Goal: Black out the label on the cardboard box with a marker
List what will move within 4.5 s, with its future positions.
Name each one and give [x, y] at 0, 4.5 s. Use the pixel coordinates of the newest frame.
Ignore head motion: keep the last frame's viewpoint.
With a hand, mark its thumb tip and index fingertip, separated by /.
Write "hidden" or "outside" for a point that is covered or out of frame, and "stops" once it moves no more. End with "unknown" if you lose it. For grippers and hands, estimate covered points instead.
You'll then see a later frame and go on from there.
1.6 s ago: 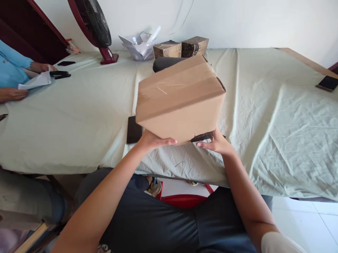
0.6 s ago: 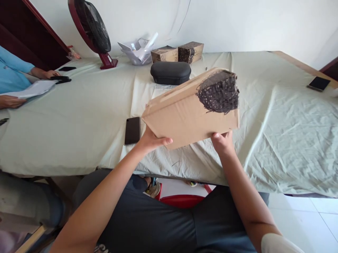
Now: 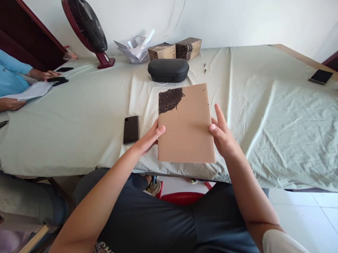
cardboard box with black scribbles: [186, 124] [178, 135]
left hand: [169, 132]/[169, 115] [148, 115]/[162, 127]
right hand: [209, 124]/[216, 103] [195, 123]/[181, 123]

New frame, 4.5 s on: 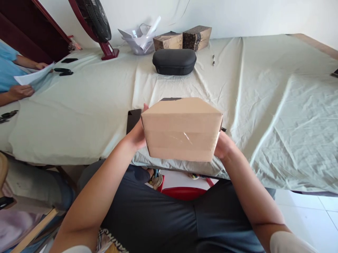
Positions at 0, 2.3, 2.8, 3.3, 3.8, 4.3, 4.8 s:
cardboard box with black scribbles: [182, 130] [175, 117] [186, 119] [185, 120] [183, 120] [171, 123] [174, 123]
black marker pen: [223, 130] [223, 130] [234, 124] [249, 116] [273, 103] [203, 92] [257, 79]
left hand: [152, 107]/[166, 120] [169, 143]/[151, 94] [171, 152]/[159, 104] [175, 150]/[162, 104] [175, 150]/[162, 104] [177, 147]/[166, 105] [178, 147]/[170, 106]

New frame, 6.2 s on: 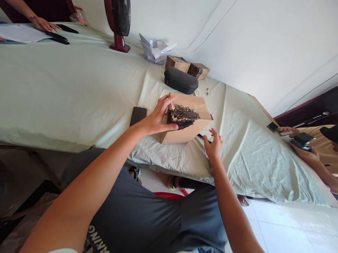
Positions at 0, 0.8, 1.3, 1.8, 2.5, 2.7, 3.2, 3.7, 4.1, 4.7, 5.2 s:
black smartphone: [138, 117] [140, 115] [158, 106] [169, 116] [170, 120] [170, 120] [150, 105] [141, 124] [144, 127] stops
left hand: [177, 128]/[175, 97] [156, 114]/[134, 103] [166, 117]/[150, 83] [179, 123]/[161, 93] [176, 127]/[162, 102] [176, 125]/[162, 101] [157, 111]/[140, 83] [150, 125]/[138, 117] [153, 121]/[140, 112] stops
right hand: [205, 138]/[209, 131] [224, 144]/[224, 143] [223, 143]/[223, 143] stops

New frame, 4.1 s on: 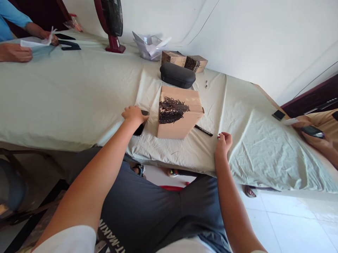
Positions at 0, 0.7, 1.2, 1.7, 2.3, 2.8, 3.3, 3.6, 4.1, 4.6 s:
cardboard box with black scribbles: [180, 112] [180, 112] [180, 112] [180, 112] [180, 112] [180, 112] [180, 112] [174, 108] [182, 95] [185, 100]
left hand: [151, 118]/[138, 111] [151, 117]/[140, 112] [150, 116]/[140, 111] [150, 116]/[140, 111] [145, 112]/[142, 111] unknown
right hand: [221, 135]/[222, 134] [221, 135]/[221, 134] [221, 135]/[221, 134] [220, 134]/[220, 134] [217, 136]/[216, 136] [214, 136]/[213, 137] [215, 136]/[214, 135] [215, 135]/[214, 135] [215, 135]/[214, 135] [217, 134]/[216, 134]

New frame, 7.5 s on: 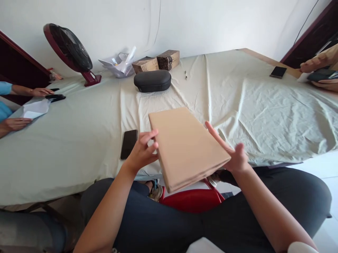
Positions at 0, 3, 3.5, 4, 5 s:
cardboard box with black scribbles: [186, 148] [183, 139] [182, 139] [172, 138] [167, 130]
left hand: [165, 150]/[160, 144] [157, 146]/[167, 130] [161, 145]/[166, 127] [153, 141]/[155, 121] unknown

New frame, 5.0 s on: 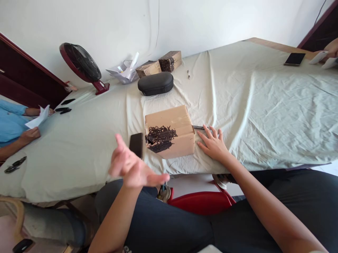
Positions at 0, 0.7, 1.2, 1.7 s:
right hand: [198, 142]/[197, 133] [198, 138]/[197, 128] [197, 133]/[193, 125] [189, 126]/[189, 127]

